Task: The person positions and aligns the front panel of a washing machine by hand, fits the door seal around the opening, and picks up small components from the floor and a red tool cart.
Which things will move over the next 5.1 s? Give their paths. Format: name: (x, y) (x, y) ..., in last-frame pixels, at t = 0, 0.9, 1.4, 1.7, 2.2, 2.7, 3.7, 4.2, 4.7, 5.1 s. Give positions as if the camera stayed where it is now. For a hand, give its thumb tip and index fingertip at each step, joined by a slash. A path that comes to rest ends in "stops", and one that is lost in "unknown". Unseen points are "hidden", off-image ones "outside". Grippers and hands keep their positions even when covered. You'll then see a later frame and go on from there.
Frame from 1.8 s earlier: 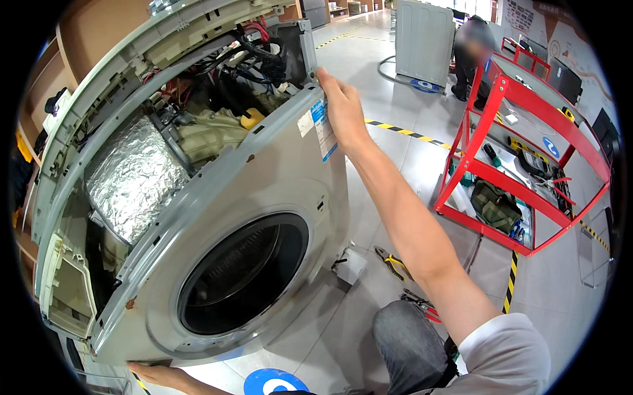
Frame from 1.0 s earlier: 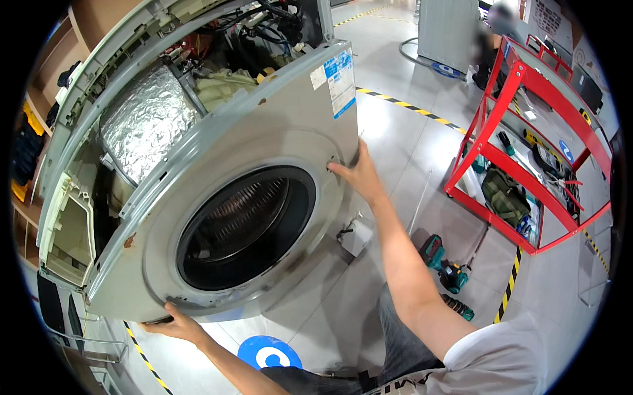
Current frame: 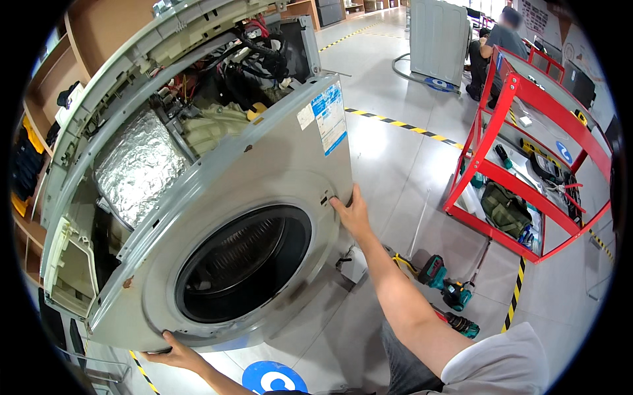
grey washing machine front panel: (239, 222) (255, 261) (240, 250) (233, 255) (273, 250) (263, 243) (250, 234) (239, 226) (259, 217) (234, 254)
left hand: (159, 331)/(139, 345) (142, 327)/(125, 343) (142, 319)/(128, 336) (140, 323)/(126, 345) (154, 313)/(128, 328) (137, 326)/(118, 339) (160, 336)/(140, 358) (158, 337)/(137, 354) (186, 303)/(152, 317) (186, 318)/(151, 337)
right hand: (330, 198)/(344, 188) (331, 195)/(346, 181) (376, 247)/(380, 251) (361, 254)/(360, 259) (338, 254)/(341, 250) (351, 238)/(354, 237) (363, 230)/(354, 230) (360, 228)/(350, 231) (391, 196)/(382, 198) (377, 153)/(364, 150)

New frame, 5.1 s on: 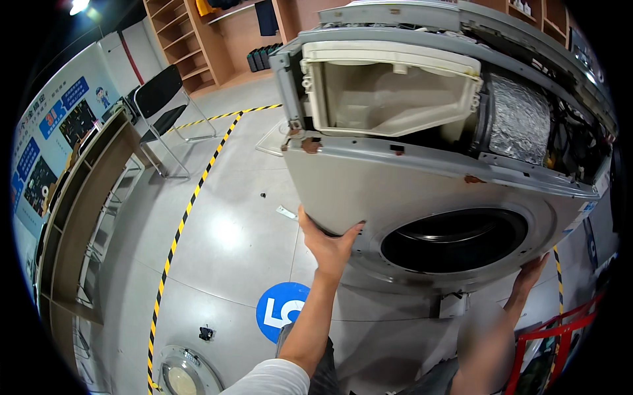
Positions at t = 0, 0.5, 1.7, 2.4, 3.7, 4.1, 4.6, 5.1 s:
grey washing machine front panel: (435, 217) (441, 215) (476, 205) (475, 204) (430, 210) (430, 208) (449, 214) (473, 208)
left hand: (361, 222)/(309, 202) (358, 223)/(313, 200) (318, 208)/(274, 196) (315, 207)/(276, 196) (360, 220)/(308, 199) (357, 219)/(311, 199) (339, 216)/(296, 200) (311, 205)/(274, 195)
right hand: (547, 256)/(541, 243) (532, 251)/(539, 244) (522, 243)/(534, 244) (520, 242)/(534, 245) (537, 247)/(545, 242) (536, 245)/(543, 240) (528, 253)/(536, 250) (519, 244)/(532, 245)

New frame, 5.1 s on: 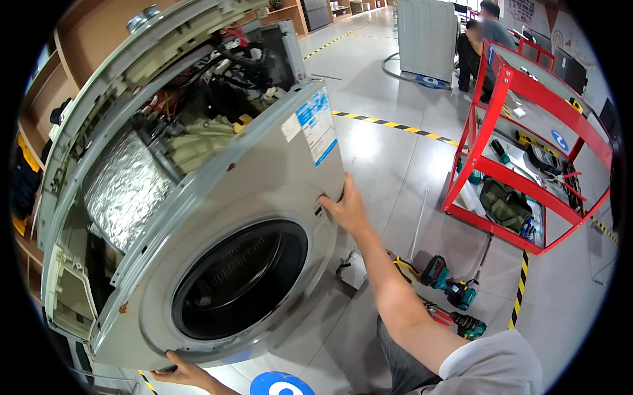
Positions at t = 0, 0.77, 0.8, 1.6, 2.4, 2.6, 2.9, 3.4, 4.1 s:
grey washing machine front panel: (237, 235) (233, 239) (233, 239) (234, 236) (231, 238) (229, 237) (226, 238) (224, 242) (230, 238)
right hand: (318, 197)/(336, 178) (298, 180)/(325, 122) (297, 181)/(322, 122) (303, 161)/(317, 113) (294, 95)/(303, 81) (283, 90)/(292, 80) (288, 87)/(294, 78) (304, 137)/(321, 92) (313, 197)/(328, 165)

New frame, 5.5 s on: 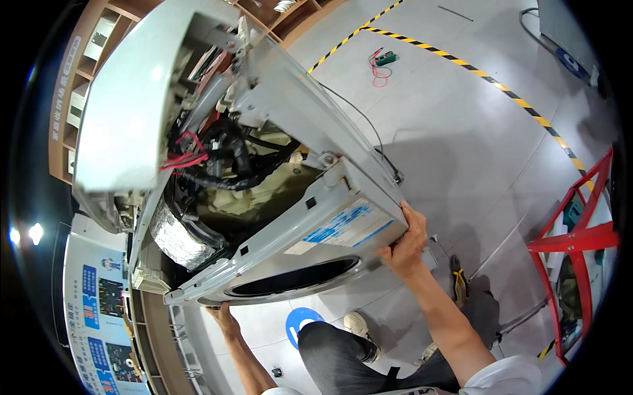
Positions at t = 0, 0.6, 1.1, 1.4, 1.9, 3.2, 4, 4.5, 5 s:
left hand: (228, 301)/(213, 293) (231, 299)/(216, 292) (231, 297)/(217, 291) (233, 297)/(217, 290) (233, 296)/(218, 290) (230, 296)/(217, 289) (232, 297)/(217, 292) (233, 295)/(217, 289) (241, 295)/(222, 293)
right hand: (373, 246)/(408, 209) (379, 239)/(414, 208) (386, 248)/(417, 220) (385, 245)/(414, 217) (383, 238)/(413, 209) (384, 239)/(412, 206) (384, 241)/(410, 205) (390, 241)/(416, 209) (421, 227)/(441, 199)

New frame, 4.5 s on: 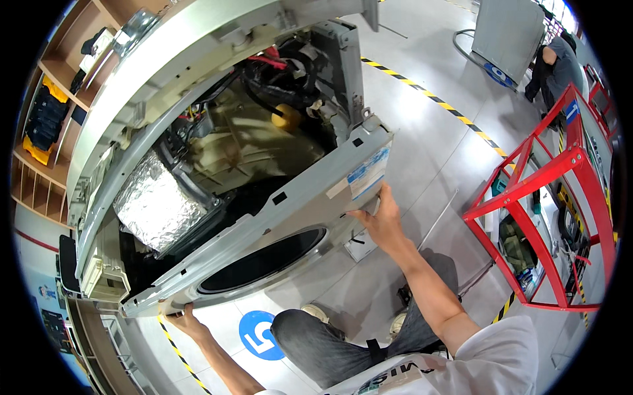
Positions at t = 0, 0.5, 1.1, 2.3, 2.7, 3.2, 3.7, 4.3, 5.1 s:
grey washing machine front panel: (265, 239) (253, 257) (268, 254) (259, 249) (254, 252) (247, 251) (251, 255) (229, 270) (255, 239)
left hand: (186, 304)/(167, 301) (196, 302)/(174, 304) (197, 309)/(178, 304) (189, 306)/(169, 303) (190, 304)/(171, 303) (192, 299)/(171, 300) (198, 299)/(176, 301) (197, 297)/(177, 301) (192, 305)/(171, 303)
right hand: (350, 211)/(370, 179) (373, 199)/(387, 172) (368, 209)/(386, 181) (352, 206)/(366, 182) (354, 203)/(369, 173) (359, 197)/(376, 163) (370, 192)/(383, 158) (389, 193)/(421, 164) (352, 188)/(378, 158)

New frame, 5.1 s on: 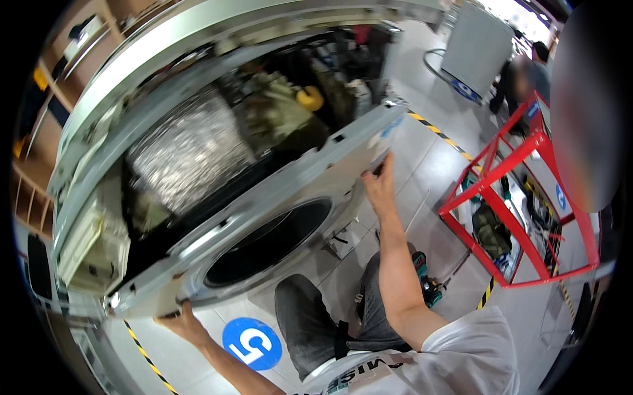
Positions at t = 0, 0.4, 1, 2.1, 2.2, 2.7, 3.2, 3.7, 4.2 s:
grey washing machine front panel: (267, 219) (271, 214) (301, 201) (274, 215) (272, 220) (266, 222) (265, 217) (272, 213) (271, 216)
left hand: (184, 302)/(159, 301) (170, 298)/(151, 298) (177, 269)/(157, 271) (173, 305)/(151, 302) (174, 302)/(152, 300) (178, 297)/(154, 294) (170, 300)/(151, 298) (171, 302)/(150, 300) (174, 303)/(150, 301)
right hand: (362, 170)/(380, 148) (349, 186)/(375, 155) (345, 180)/(373, 151) (363, 168)/(379, 151) (363, 171)/(382, 146) (352, 185)/(378, 154) (346, 184)/(375, 155) (346, 187)/(377, 154) (342, 191)/(375, 156)

